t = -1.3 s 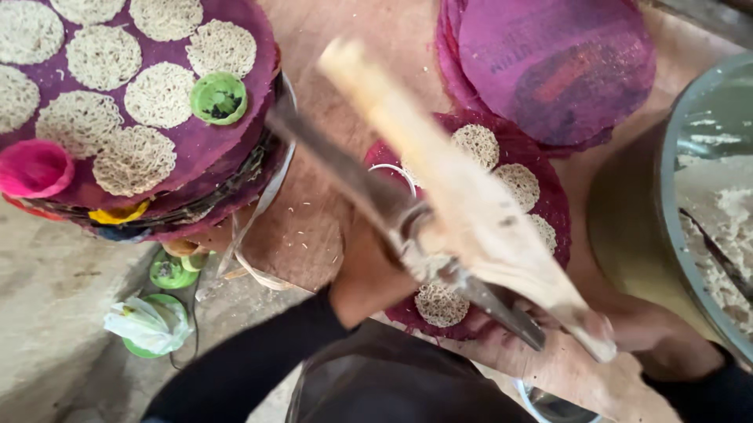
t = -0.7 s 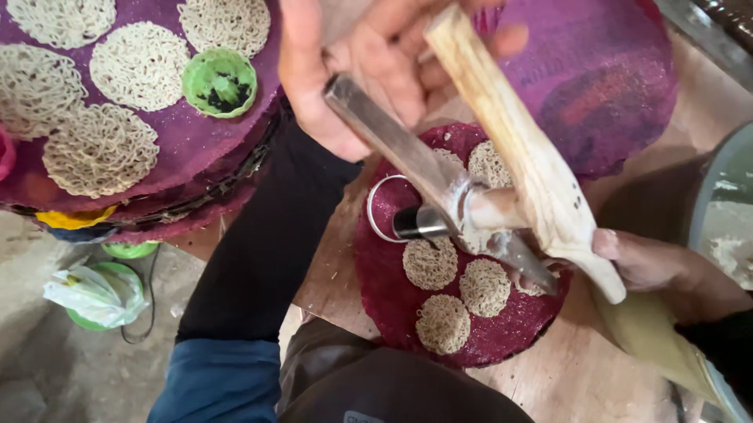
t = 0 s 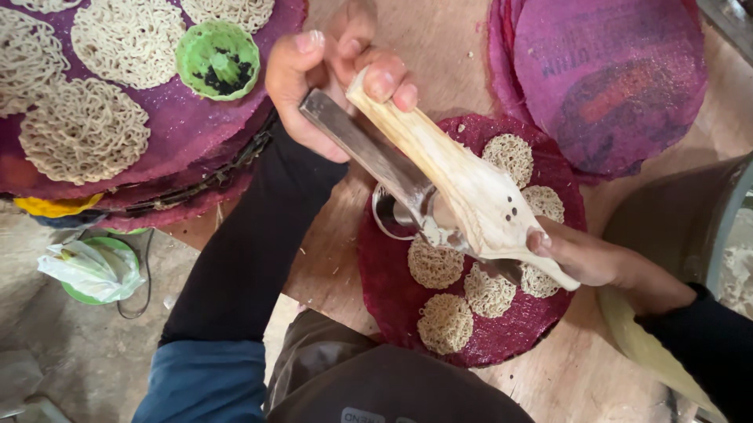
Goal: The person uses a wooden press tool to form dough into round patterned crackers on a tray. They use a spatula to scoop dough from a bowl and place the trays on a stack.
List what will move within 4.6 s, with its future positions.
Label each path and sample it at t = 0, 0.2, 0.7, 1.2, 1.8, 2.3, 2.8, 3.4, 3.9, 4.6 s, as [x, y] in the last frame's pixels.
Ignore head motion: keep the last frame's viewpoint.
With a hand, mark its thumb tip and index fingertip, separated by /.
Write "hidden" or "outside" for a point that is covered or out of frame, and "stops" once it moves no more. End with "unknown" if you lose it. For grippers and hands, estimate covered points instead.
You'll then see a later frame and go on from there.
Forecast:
wooden dough press: [459, 200] [468, 217] [450, 194] [452, 209] [585, 273] [494, 306] [482, 250] [534, 25] [546, 60] [388, 15]
white ring mold: [400, 211] [400, 211] [400, 211] [400, 211] [400, 211] [413, 217] [497, 290] [579, 363] stops
left hand: [312, 41]/[337, 68] [331, 65]/[349, 88] [280, 17]/[304, 52] [292, 33]/[317, 58] [413, 140]/[427, 136] [464, 228]/[460, 185] [463, 214]/[448, 161] [501, 49]/[490, 50] [464, 102]/[448, 74] [440, 156]/[423, 158]
right hand: [539, 235]/[486, 251] [557, 239]/[511, 270] [507, 227]/[507, 241] [510, 233]/[507, 252] [606, 279]/[543, 253] [418, 258]/[422, 189] [498, 253]/[506, 165] [561, 375]/[615, 358] [563, 361]/[586, 349] [582, 321]/[585, 323]

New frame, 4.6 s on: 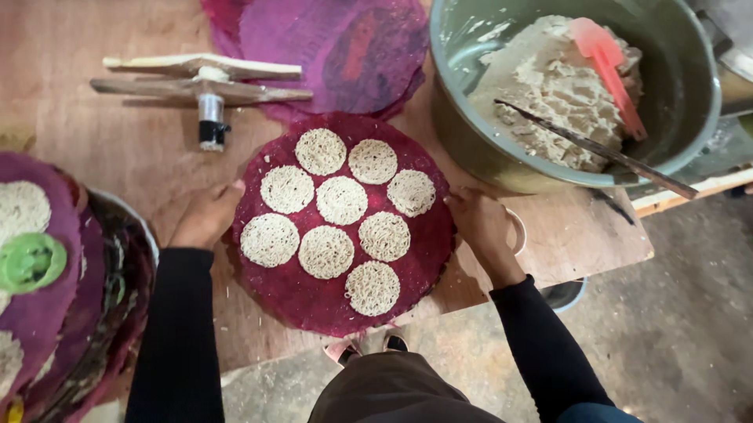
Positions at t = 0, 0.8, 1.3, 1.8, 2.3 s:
round maroon tray of crackers: [341, 223] [340, 232] [276, 226] outside outside
left hand: [239, 183]/[240, 193] [184, 222]/[222, 215] outside/[15, 270] outside outside
right hand: [446, 197]/[455, 196] [432, 193]/[442, 191] [394, 124]/[400, 125] outside outside/[0, 125]

